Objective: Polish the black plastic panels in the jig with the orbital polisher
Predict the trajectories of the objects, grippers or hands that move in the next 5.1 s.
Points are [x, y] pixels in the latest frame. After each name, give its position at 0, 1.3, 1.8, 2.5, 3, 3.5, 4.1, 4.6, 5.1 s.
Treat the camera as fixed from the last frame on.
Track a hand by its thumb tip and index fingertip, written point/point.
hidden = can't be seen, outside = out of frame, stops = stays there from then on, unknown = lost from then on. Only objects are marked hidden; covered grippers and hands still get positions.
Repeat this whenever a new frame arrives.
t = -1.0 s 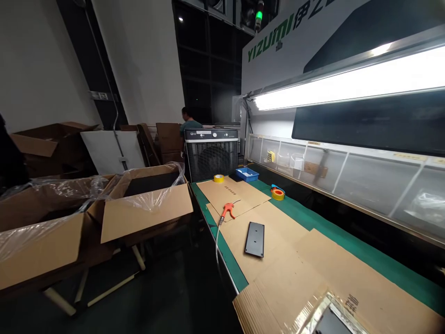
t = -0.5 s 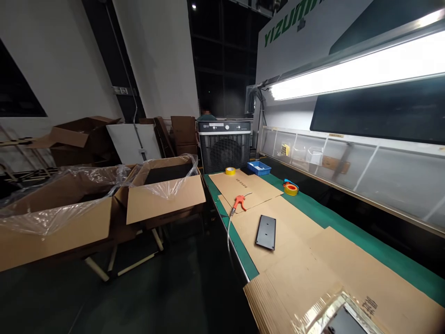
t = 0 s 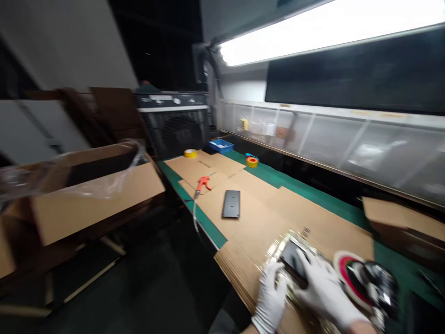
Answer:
black plastic panel: [295, 261] [275, 206] [258, 192] stops
black plastic panel: hidden hidden hidden [308, 298] [302, 317] [321, 323] outside outside outside
left hand: [286, 277]/[286, 268] [270, 200]/[286, 201] [249, 214]/[256, 218] [281, 257]/[322, 275] [270, 268]/[324, 304] outside/[323, 310] outside/[336, 326] outside/[327, 319] outside

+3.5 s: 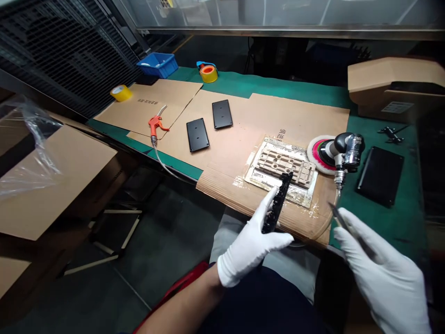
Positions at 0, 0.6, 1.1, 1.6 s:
black plastic panel: [277, 204] [286, 215] [282, 213] [272, 223]
metal utility knife: [351, 230] [321, 236] [304, 238] [387, 217]
left hand: [294, 239]/[281, 193] [296, 252]/[289, 201] [293, 249]/[282, 199] [275, 232]/[290, 215]
right hand: [336, 236]/[341, 214] [323, 246]/[315, 219] [314, 254]/[301, 227] [376, 222]/[369, 212]

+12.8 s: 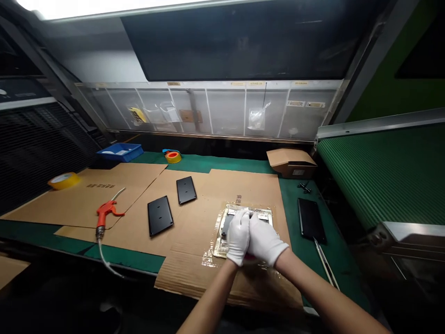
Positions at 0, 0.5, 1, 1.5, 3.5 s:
orbital polisher with red pad: [253, 243] [255, 242] [227, 242] [254, 228] [234, 224]
left hand: [246, 209]/[253, 212] [250, 210]/[257, 213] [220, 215]/[229, 215] [248, 208]/[255, 209] [230, 200]/[236, 206]

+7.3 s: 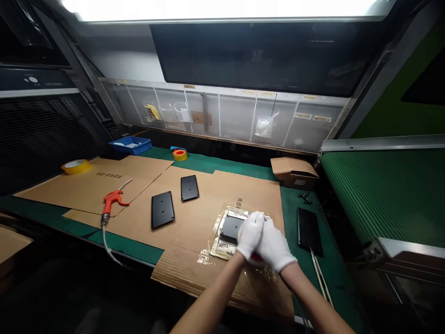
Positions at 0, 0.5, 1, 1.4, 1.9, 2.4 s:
orbital polisher with red pad: [261, 244] [243, 235] [232, 227] [244, 223] [257, 237] [277, 218]
right hand: [256, 236]/[258, 221] [241, 226]/[240, 214] unknown

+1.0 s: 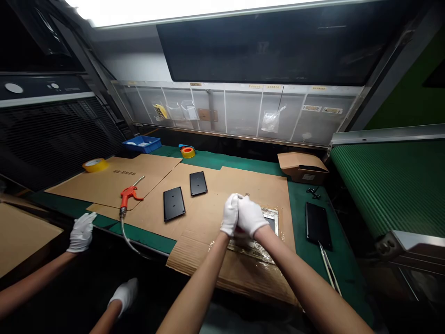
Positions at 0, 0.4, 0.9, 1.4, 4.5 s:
orbital polisher with red pad: [241, 218] [251, 215] [264, 229] [285, 212] [287, 217]
left hand: [237, 196]/[241, 203] [248, 194]/[252, 200] [259, 204]/[265, 203] [242, 244]/[243, 235] [212, 186]/[218, 177]

